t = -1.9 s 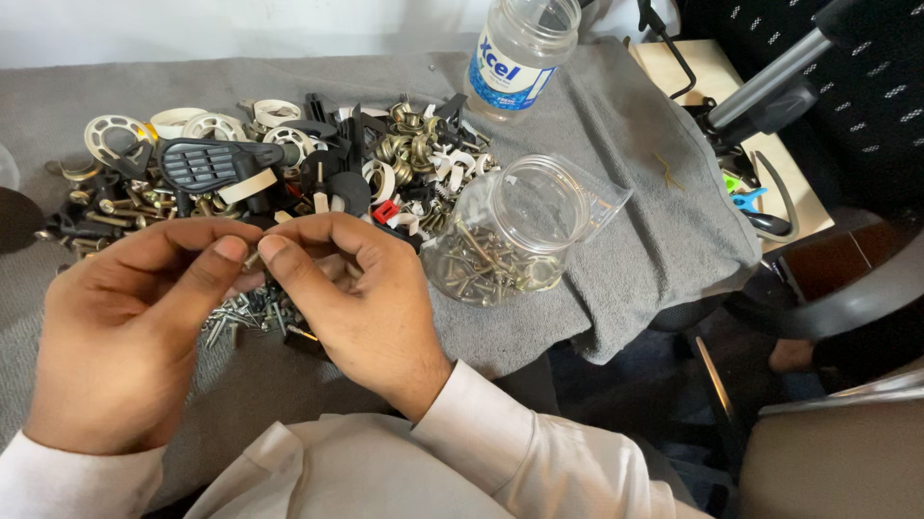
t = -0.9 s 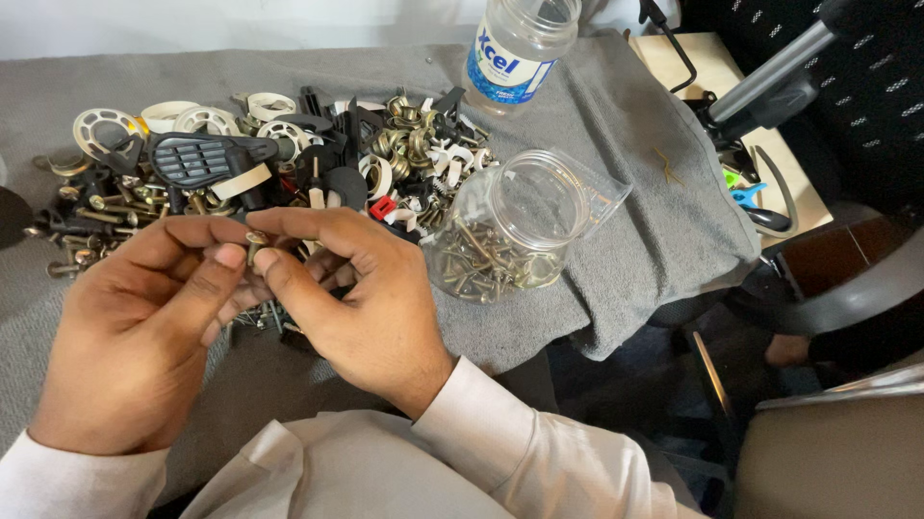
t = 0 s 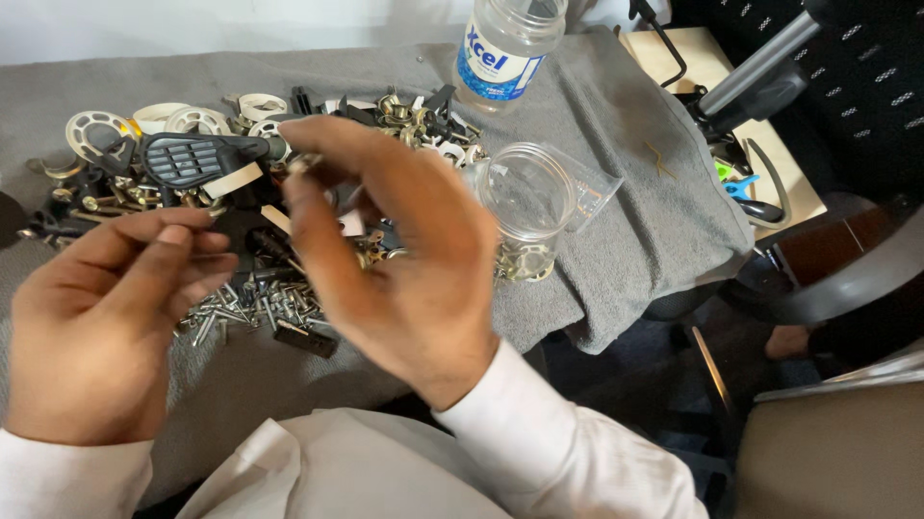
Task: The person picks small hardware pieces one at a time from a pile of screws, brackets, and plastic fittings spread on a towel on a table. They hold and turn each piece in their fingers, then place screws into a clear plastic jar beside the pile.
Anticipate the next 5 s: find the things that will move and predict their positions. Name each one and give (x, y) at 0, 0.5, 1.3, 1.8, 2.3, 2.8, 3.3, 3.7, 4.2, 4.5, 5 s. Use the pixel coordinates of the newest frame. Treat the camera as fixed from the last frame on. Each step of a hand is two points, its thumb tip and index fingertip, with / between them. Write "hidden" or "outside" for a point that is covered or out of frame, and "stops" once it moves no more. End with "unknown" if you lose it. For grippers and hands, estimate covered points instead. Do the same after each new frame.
brass pan-head screw: (302, 164) (489, 145) hidden hidden hidden hidden hidden hidden hidden hidden hidden
brass pan-head screw: hidden hidden hidden hidden (194, 216) (221, 228) (222, 237) (229, 244) (359, 198) (461, 163) hidden
small dark metal screw: hidden hidden hidden hidden hidden hidden (217, 302) (232, 307) (244, 312) (227, 314) (211, 312)
left hand: (170, 235)/(193, 220) (99, 238)/(117, 225) (147, 208)/(127, 201) (124, 205)/(156, 220) (159, 208)/(207, 248) (199, 225)/(238, 233) (191, 233)/(237, 243) (195, 242)/(240, 250) (207, 250)/(253, 251) (201, 245)/(229, 245) (195, 245)/(216, 245)
right hand: (313, 191)/(307, 146) (496, 153)/(488, 119) (399, 212)/(377, 203) (284, 249)/(272, 233) (223, 254)/(223, 221) (229, 248)/(240, 229) (229, 262)/(241, 240) (242, 264)/(244, 235) (293, 238)/(285, 215) (465, 167)/(471, 157) (468, 179)/(467, 173)

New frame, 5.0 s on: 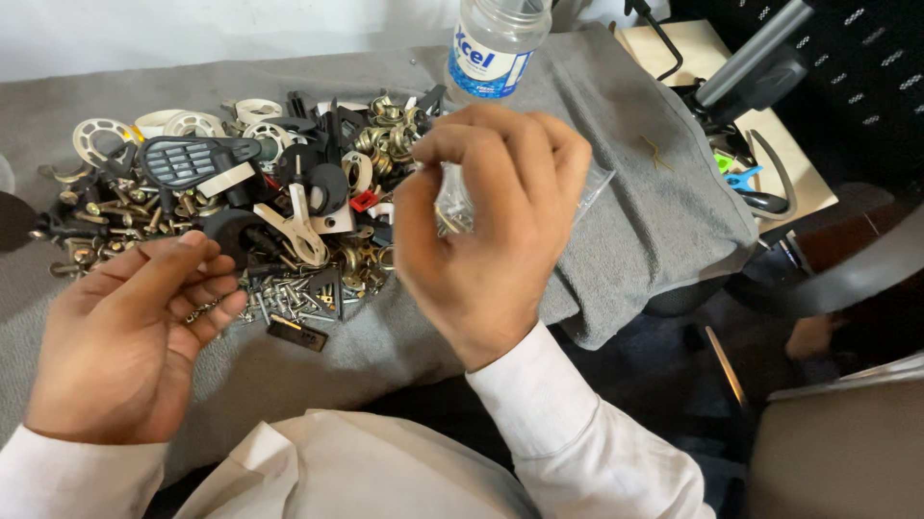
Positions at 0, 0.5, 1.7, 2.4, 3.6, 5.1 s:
brass screw: hidden hidden (173, 217) (226, 236) (284, 182) hidden
left hand: (184, 245)/(204, 245) (183, 251)/(168, 237) (148, 224)/(154, 208) (208, 245)/(245, 246) (148, 254)/(106, 239) (121, 235)/(94, 215)
right hand: (433, 171)/(428, 164) (247, 245)/(238, 243) (242, 247)/(233, 231) (217, 249)/(225, 224) (276, 198)/(289, 171) (255, 256)/(246, 249)

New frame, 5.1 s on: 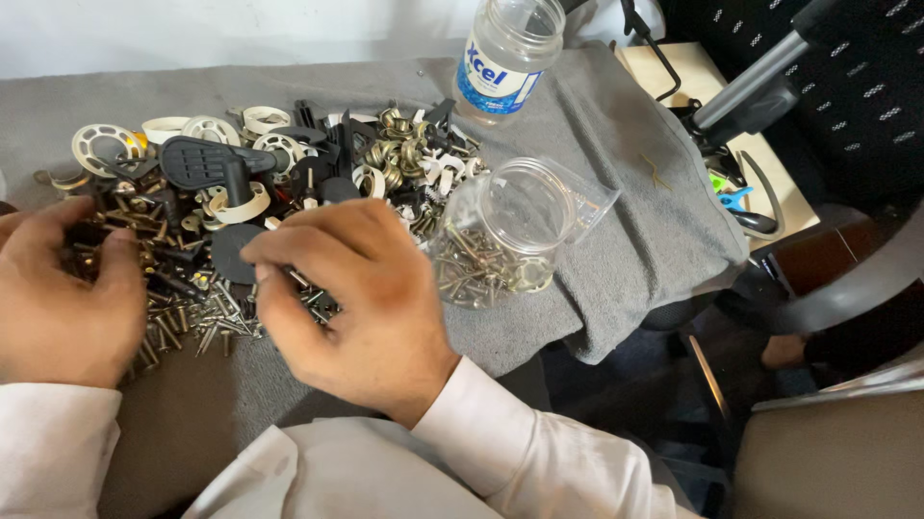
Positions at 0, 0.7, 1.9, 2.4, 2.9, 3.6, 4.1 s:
brass round-head screw: hidden (149, 216) (236, 228) (230, 229) (247, 232) (391, 151) (496, 183)
left hand: (117, 241)/(89, 220) (148, 230)/(109, 190) (236, 262)/(221, 231) (223, 265)/(199, 235) (232, 260)/(206, 235) (182, 272)/(165, 257) (187, 270)/(178, 257)
right hand: (271, 270)/(264, 264) (245, 272)/(231, 249) (242, 240)/(233, 217) (226, 253)/(242, 222) (236, 252)/(243, 217) (412, 161)/(398, 132) (485, 171)/(483, 168)

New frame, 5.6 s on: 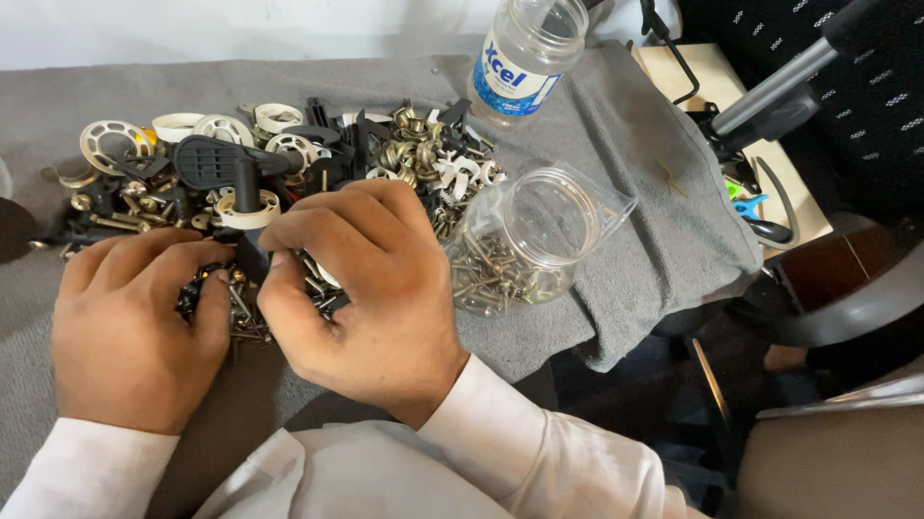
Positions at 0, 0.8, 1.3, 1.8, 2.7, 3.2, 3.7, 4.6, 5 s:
small brass screw: hidden hidden hidden (269, 239) (261, 237) (248, 250) (237, 250) (399, 156) (509, 190)
left hand: (215, 273)/(212, 259) (213, 262)/(210, 249) (186, 229)/(177, 229) (245, 251)/(249, 220) (242, 253)/(255, 230) (227, 255)/(274, 230) (218, 246)/(273, 235) (224, 272)/(208, 249) (218, 274)/(209, 253)
right hand: (283, 260)/(279, 251) (281, 264)/(274, 254) (282, 259)/(275, 250) (284, 252)/(273, 227) (275, 244)/(270, 225) (263, 259)/(253, 232) (249, 262)/(260, 250) (411, 175)/(406, 146) (503, 196)/(502, 192)

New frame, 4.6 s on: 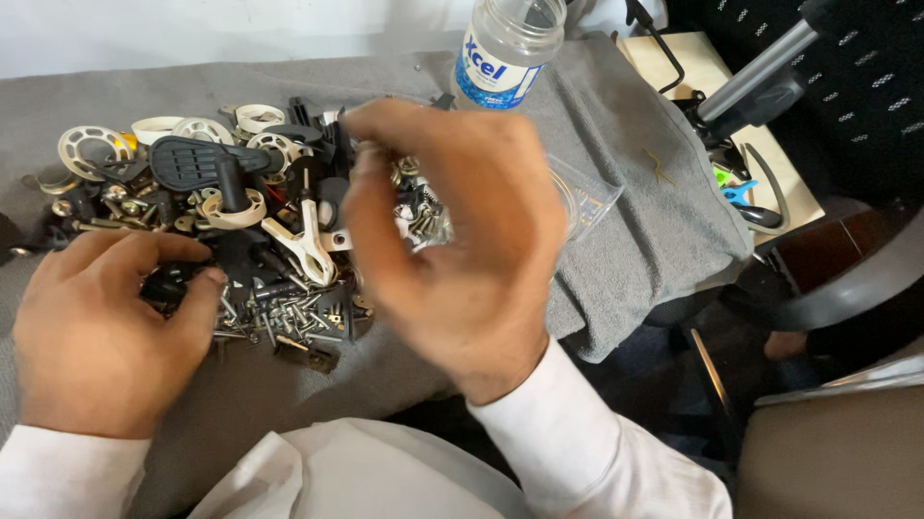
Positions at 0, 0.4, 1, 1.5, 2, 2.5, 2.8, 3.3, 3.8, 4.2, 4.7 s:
small brass screw: (361, 146) (482, 180) hidden hidden hidden hidden hidden hidden hidden hidden hidden
brass bolt: hidden hidden hidden hidden hidden hidden hidden hidden (202, 220) (217, 243) (223, 214)
left hand: (208, 275)/(191, 252) (203, 277)/(193, 256) (219, 287)/(197, 267) (195, 274)/(191, 265) (115, 294)/(92, 288) (144, 287)/(104, 274) (150, 277)/(126, 256) (155, 238)/(133, 224) (184, 235)/(190, 218) (187, 235)/(197, 206) (202, 230)/(218, 209)
right hand: (376, 166)/(366, 135) (476, 186)/(475, 182) (486, 186)/(486, 185) (283, 257)/(276, 244) (229, 363)/(205, 345) (241, 334)/(222, 322) (265, 273)/(243, 263) (267, 258)/(243, 250) (236, 256)/(217, 203) (220, 260)/(225, 222) (240, 220)/(236, 199)

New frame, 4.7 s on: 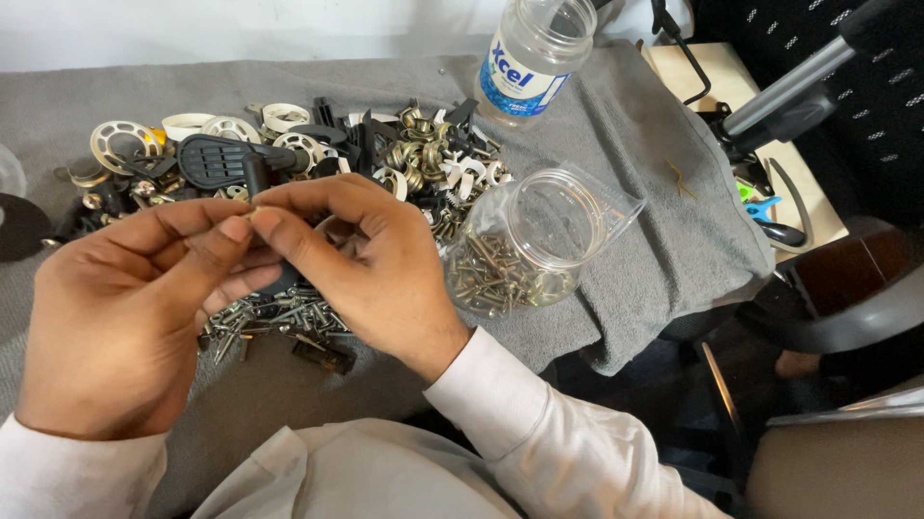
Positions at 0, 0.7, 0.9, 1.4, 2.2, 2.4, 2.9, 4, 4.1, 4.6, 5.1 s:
brass bolt: (250, 215) (285, 202) (300, 194) (508, 156) hidden hidden hidden hidden hidden hidden hidden
left hand: (229, 230)/(244, 209) (235, 225)/(269, 227) (242, 258)/(226, 233) (249, 269)/(232, 234) (152, 245)/(140, 229) (146, 237)/(128, 218) (138, 230)/(131, 230) (202, 239)/(225, 221) (219, 244)/(247, 231) (216, 240)/(261, 237) (212, 234)/(258, 243)
right hand: (267, 222)/(264, 201) (286, 217)/(291, 203) (296, 216)/(308, 192) (512, 167)/(507, 149) (412, 221)/(399, 216) (335, 252)/(321, 249) (300, 266)/(282, 267) (258, 265)/(260, 221) (256, 260)/(252, 225) (255, 261)/(261, 244) (259, 260)/(269, 237)

